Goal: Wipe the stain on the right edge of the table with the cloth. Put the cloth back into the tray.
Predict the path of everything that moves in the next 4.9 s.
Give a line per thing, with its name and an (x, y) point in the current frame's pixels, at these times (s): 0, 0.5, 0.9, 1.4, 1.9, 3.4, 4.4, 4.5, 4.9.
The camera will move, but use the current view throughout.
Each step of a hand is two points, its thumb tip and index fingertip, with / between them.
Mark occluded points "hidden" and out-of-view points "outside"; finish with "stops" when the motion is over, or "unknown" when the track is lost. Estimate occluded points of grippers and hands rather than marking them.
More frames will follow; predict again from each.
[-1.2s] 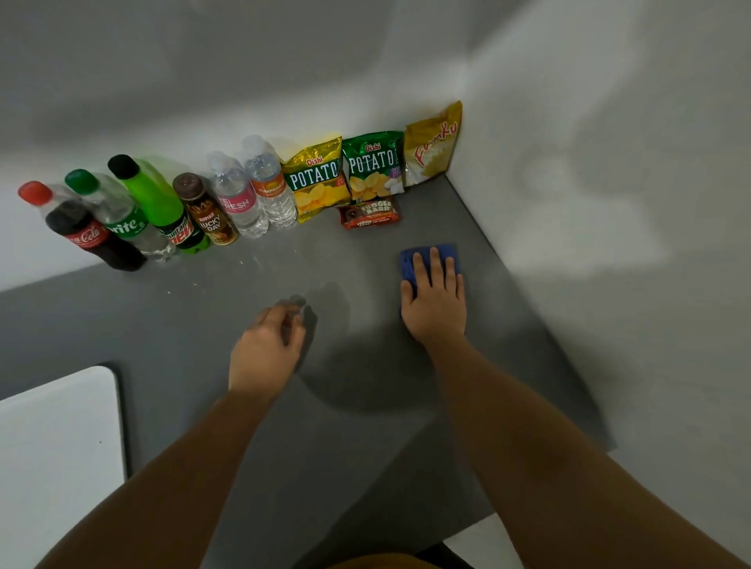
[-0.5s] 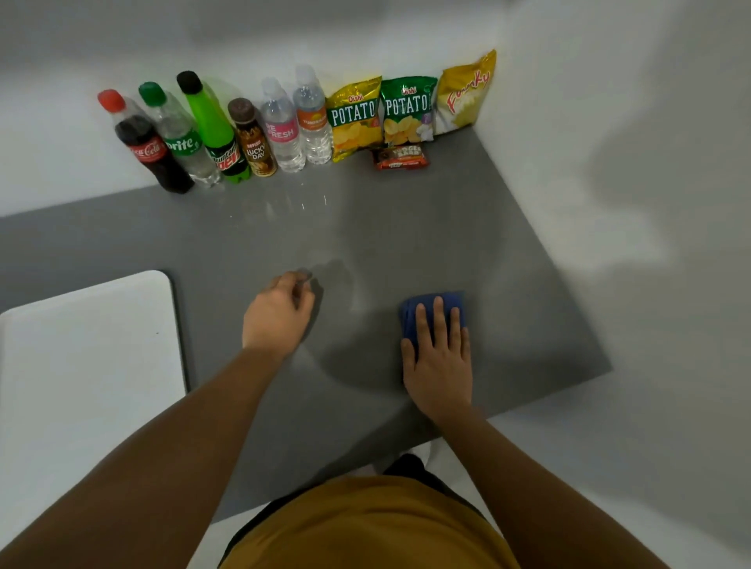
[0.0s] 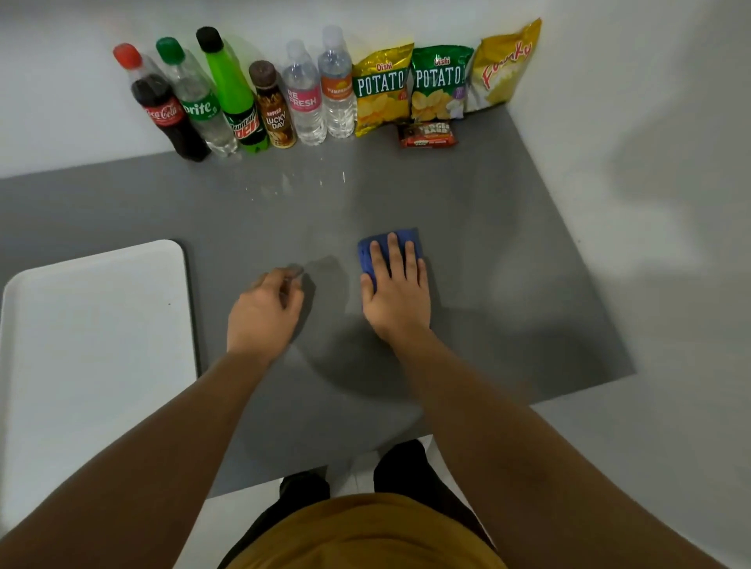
blue cloth: (392, 267) (442, 299) (373, 359) (376, 334) (370, 382) (262, 408) (301, 373) stops
left hand: (295, 282)/(292, 277) (283, 289)/(280, 297) (270, 297)/(262, 317) (268, 301)/(257, 327) (252, 305)/(240, 333) (186, 337)/(183, 360) (184, 327)/(180, 351) (183, 327)/(176, 354) (183, 336)/(181, 359)
right hand: (368, 276)/(379, 246) (416, 301)/(435, 271) (344, 368)/(364, 330) (349, 340)/(364, 307) (340, 391)/(363, 353) (229, 416)/(248, 374) (303, 340)/(323, 313) (305, 338)/(325, 310) (309, 338)/(327, 324)

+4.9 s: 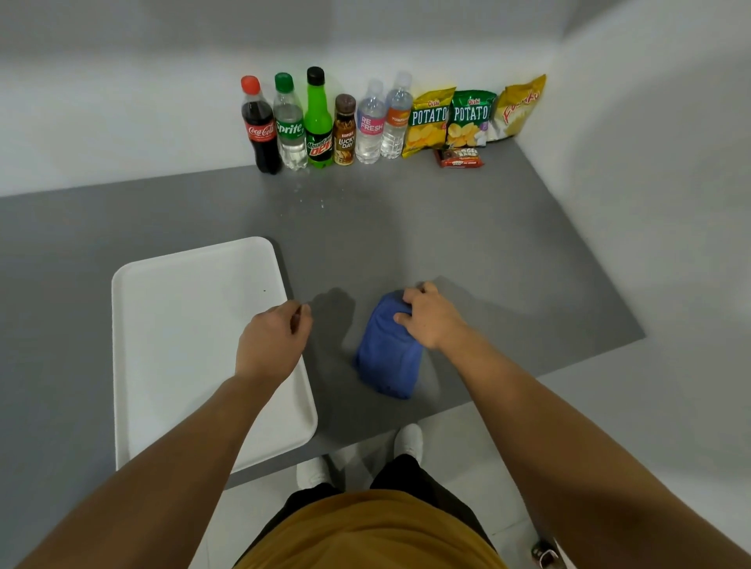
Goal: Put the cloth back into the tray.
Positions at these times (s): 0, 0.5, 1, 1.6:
blue cloth: (391, 345) (361, 324) (266, 369) (249, 423)
left hand: (304, 308)/(298, 329) (313, 323)/(317, 324) (225, 354)/(252, 351) (214, 413)/(196, 418)
right hand: (397, 313)/(405, 304) (368, 307)/(378, 306) (279, 349)/(288, 361) (296, 403)/(306, 404)

